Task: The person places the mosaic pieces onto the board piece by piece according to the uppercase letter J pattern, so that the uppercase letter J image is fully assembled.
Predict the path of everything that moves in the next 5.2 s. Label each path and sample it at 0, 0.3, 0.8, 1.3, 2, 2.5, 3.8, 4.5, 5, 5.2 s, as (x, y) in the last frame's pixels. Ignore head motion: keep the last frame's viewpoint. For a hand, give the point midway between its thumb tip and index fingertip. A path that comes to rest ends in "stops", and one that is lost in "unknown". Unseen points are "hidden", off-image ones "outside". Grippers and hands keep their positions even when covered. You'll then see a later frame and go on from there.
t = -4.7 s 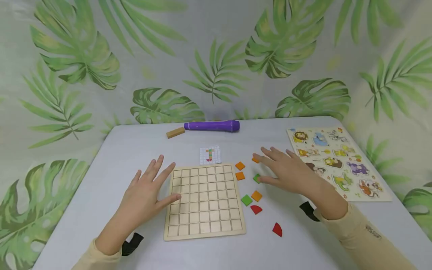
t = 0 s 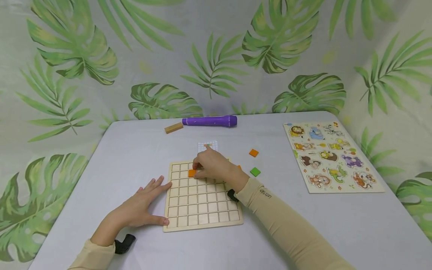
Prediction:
orange square tile: (239, 167) (239, 167) (239, 167) (239, 167) (239, 167) (239, 167) (235, 165) (220, 168) (212, 171) (212, 171)
right hand: (198, 174) (198, 174) (203, 172) (229, 161) (250, 168) (243, 170) (239, 165) (225, 168) (217, 170) (216, 170)

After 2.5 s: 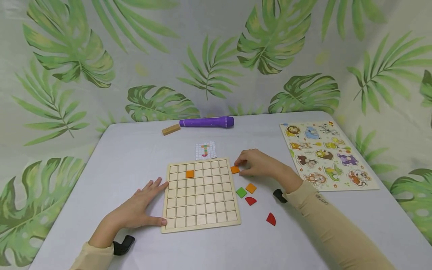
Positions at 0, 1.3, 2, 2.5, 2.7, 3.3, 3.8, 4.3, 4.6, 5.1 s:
orange square tile: (235, 170) (232, 165) (218, 168) (210, 172) stops
right hand: (240, 170) (236, 166) (222, 168) (214, 170) (214, 171) (212, 171) (211, 171) (211, 171) (213, 170) (230, 163)

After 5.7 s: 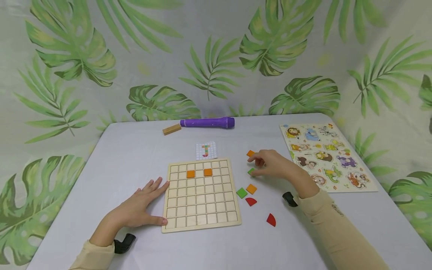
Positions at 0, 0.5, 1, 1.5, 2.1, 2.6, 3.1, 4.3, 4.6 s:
green square tile: (251, 172) (251, 172) (253, 172) (252, 171) (241, 166) (225, 165) (211, 166) (199, 173) (199, 173)
right hand: (252, 169) (254, 173) (254, 174) (254, 172) (243, 167) (228, 165) (214, 167) (203, 173) (203, 173)

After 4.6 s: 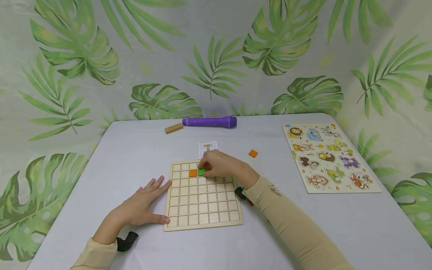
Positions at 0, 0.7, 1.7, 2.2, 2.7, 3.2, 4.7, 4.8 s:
right hand: (205, 172) (205, 172) (231, 155) (249, 152) (254, 154) (255, 154) (254, 156) (252, 157)

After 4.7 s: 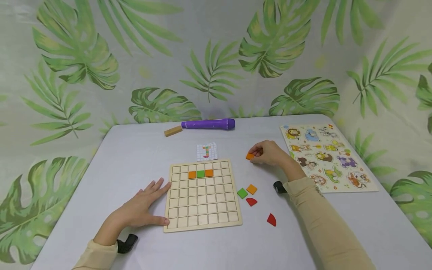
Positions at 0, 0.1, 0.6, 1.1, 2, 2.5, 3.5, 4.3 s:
orange square tile: (250, 157) (248, 157) (237, 161) (223, 167) (203, 179) stops
right hand: (252, 157) (250, 158) (239, 162) (226, 168) (207, 180) (205, 182) (204, 182) (222, 178)

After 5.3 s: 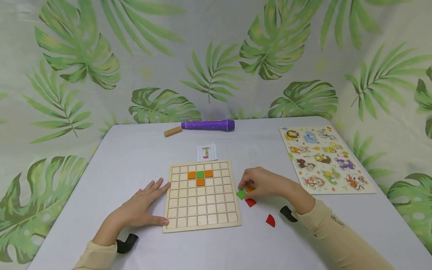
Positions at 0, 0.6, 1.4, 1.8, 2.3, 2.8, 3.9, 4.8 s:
green square tile: (241, 194) (241, 194) (241, 192) (237, 187) (218, 186) (203, 189) stops
right hand: (245, 194) (246, 193) (246, 192) (241, 188) (223, 187) (209, 190) stops

